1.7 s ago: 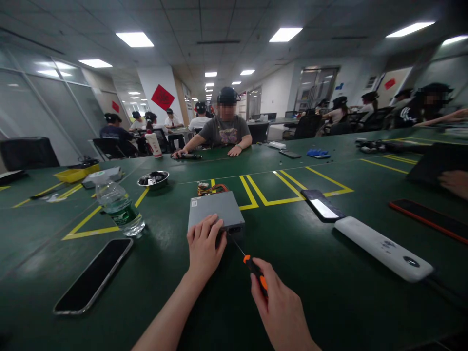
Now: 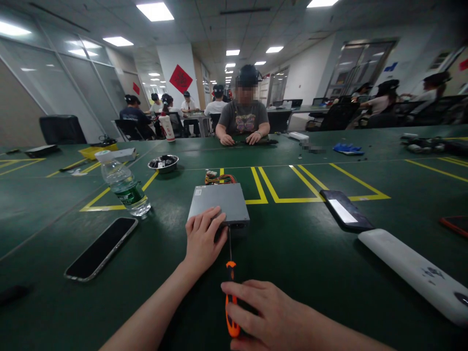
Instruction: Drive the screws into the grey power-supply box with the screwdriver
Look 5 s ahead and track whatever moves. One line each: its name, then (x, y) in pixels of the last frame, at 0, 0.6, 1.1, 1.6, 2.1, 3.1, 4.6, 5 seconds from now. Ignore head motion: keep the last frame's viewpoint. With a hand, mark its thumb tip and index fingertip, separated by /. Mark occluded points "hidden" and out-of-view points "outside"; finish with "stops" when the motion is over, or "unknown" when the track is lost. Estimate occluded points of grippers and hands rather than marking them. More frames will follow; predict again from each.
orange and black screwdriver: (231, 272) (231, 272) (231, 272) (231, 272) (233, 271) (254, 271) stops
right hand: (232, 347)/(225, 314) (233, 339)/(223, 315) (231, 340)/(225, 313) (232, 336)/(230, 316) (232, 337)/(235, 315) (259, 325)/(249, 308) (260, 340)/(248, 304) (255, 335)/(244, 308)

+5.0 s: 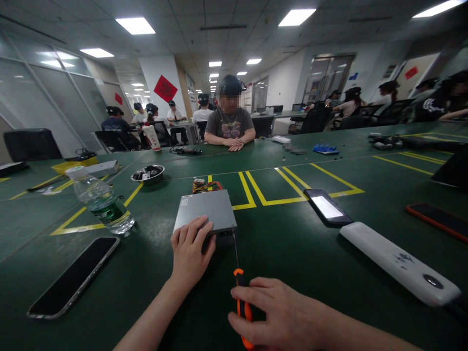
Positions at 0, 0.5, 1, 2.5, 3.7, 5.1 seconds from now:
right hand: (246, 349)/(234, 322) outside/(240, 319) outside/(245, 318) (245, 350)/(238, 322) outside/(237, 317) outside/(243, 319)

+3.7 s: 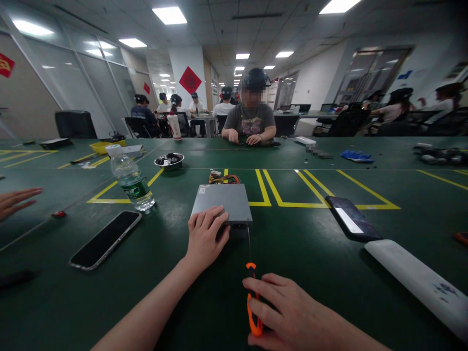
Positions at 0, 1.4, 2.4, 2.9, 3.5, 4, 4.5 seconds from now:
right hand: (252, 345)/(247, 305) (253, 350)/(253, 309) outside/(249, 303) outside/(251, 304) (259, 344)/(252, 306) (255, 342)/(247, 305) (257, 336)/(247, 305)

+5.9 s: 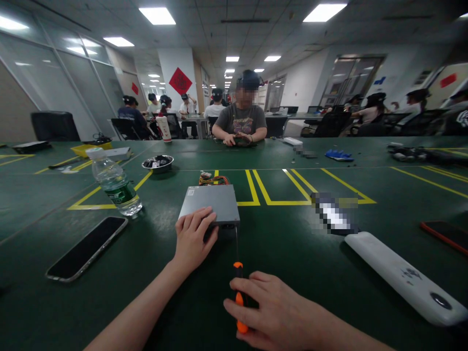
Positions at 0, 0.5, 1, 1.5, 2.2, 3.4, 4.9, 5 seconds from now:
right hand: (242, 338)/(226, 306) (244, 331)/(232, 308) (248, 325)/(239, 306) (242, 329)/(232, 308) (245, 320)/(236, 306) (242, 329)/(240, 313) (239, 336)/(232, 308) (240, 337)/(235, 312)

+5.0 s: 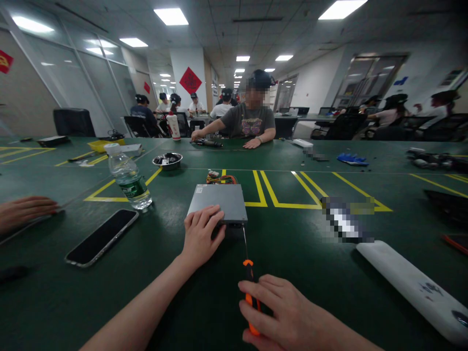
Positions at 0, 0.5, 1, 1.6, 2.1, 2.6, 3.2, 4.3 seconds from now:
orange and black screwdriver: (249, 270) (234, 272) (230, 271) (226, 272) stops
right hand: (247, 337)/(242, 311) (236, 336)/(230, 312) (224, 347)/(224, 307) (222, 332)/(217, 311) (221, 333)/(212, 311) (225, 335)/(213, 312) (226, 327)/(224, 315) (228, 327)/(216, 314)

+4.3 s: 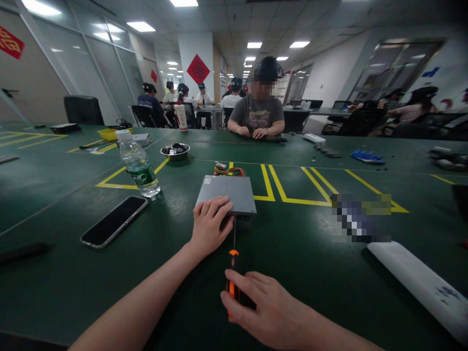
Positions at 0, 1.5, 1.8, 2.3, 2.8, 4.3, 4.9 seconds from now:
orange and black screwdriver: (233, 260) (240, 259) (242, 260) (239, 260) (237, 261) (252, 268) (265, 259)
right hand: (236, 312)/(225, 299) (238, 323)/(239, 299) (238, 316)/(237, 300) (234, 324)/(234, 298) (233, 324)/(226, 291) (255, 330)/(252, 307) (269, 318)/(264, 293)

